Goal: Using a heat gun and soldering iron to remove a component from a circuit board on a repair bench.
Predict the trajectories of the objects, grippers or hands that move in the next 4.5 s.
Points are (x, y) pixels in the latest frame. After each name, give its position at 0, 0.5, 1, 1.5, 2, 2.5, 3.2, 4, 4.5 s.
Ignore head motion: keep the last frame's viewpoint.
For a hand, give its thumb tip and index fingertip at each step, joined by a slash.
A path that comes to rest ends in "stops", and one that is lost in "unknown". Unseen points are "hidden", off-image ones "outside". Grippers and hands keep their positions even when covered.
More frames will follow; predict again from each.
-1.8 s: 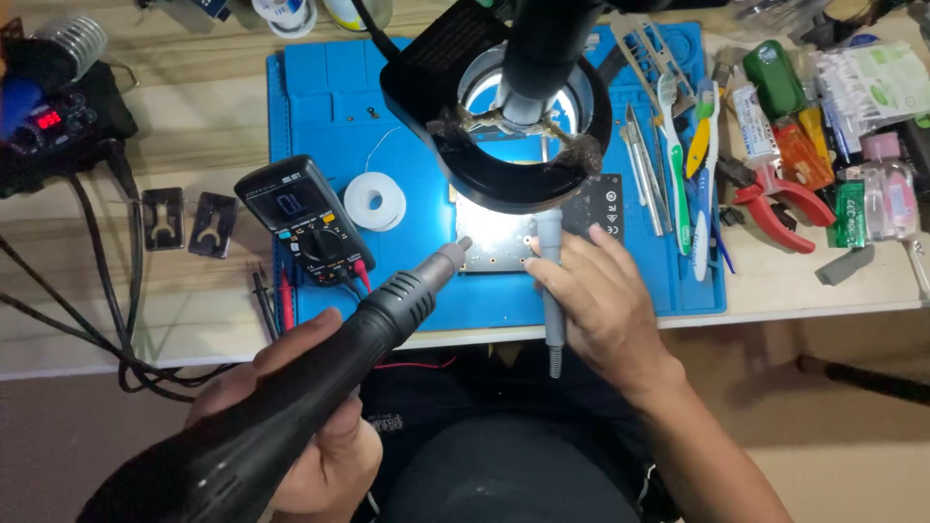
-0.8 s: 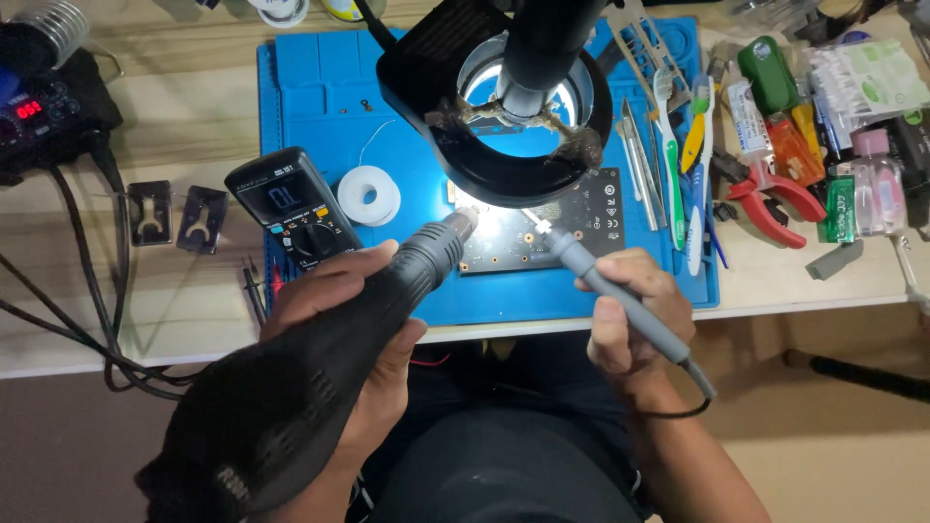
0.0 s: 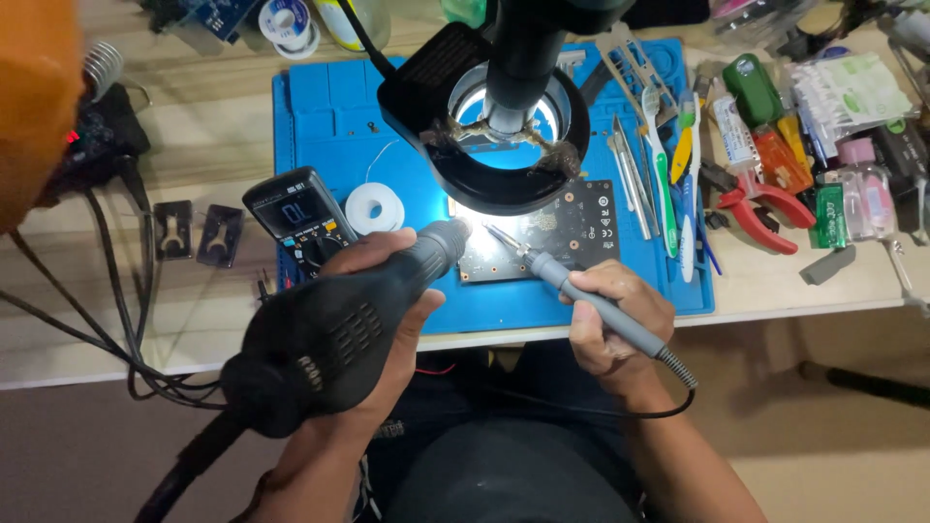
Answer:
black hot air gun: (349, 317) (373, 296) (342, 317) (346, 325) (362, 315) (367, 315) (374, 304) (370, 315) (381, 303)
grey soldering iron: (584, 298) (587, 310) (599, 300) (608, 293) (590, 290) (589, 290) (588, 291) (546, 262) (546, 256)
left hand: (433, 293)/(398, 242) (438, 287)/(407, 239) (415, 296)/(380, 249) (404, 315)/(369, 264) (455, 297)/(402, 261) (456, 295)/(386, 260) (427, 300)/(402, 243) (426, 307)/(398, 257) (444, 297)/(409, 244)
right hand: (580, 296)/(573, 279) (581, 305)/(569, 289) (593, 304)/(580, 261) (579, 273)/(583, 261) (566, 272)/(568, 262) (565, 273)/(567, 262) (560, 282)/(566, 259) (528, 277)/(543, 212) (529, 274)/(543, 207)

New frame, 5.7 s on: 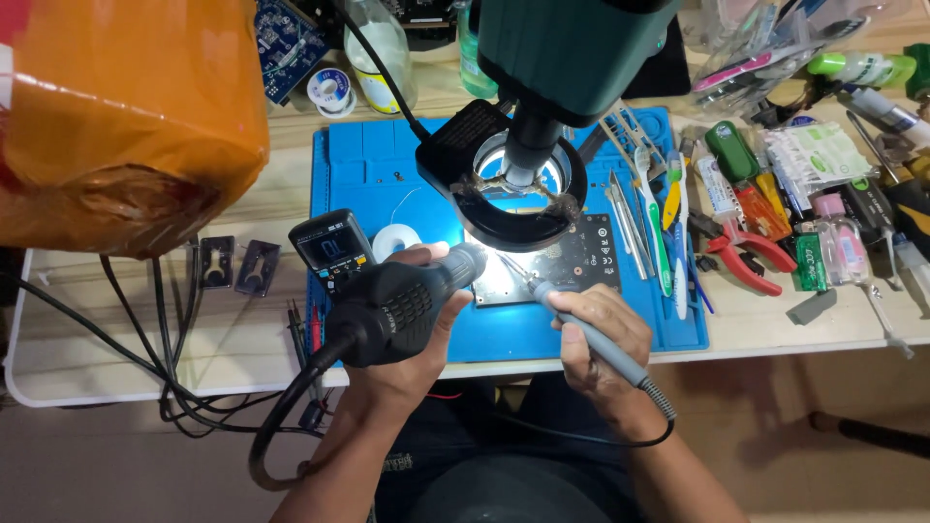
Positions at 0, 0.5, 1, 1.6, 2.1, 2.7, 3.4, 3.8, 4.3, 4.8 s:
black hot air gun: (400, 302) (405, 290) stops

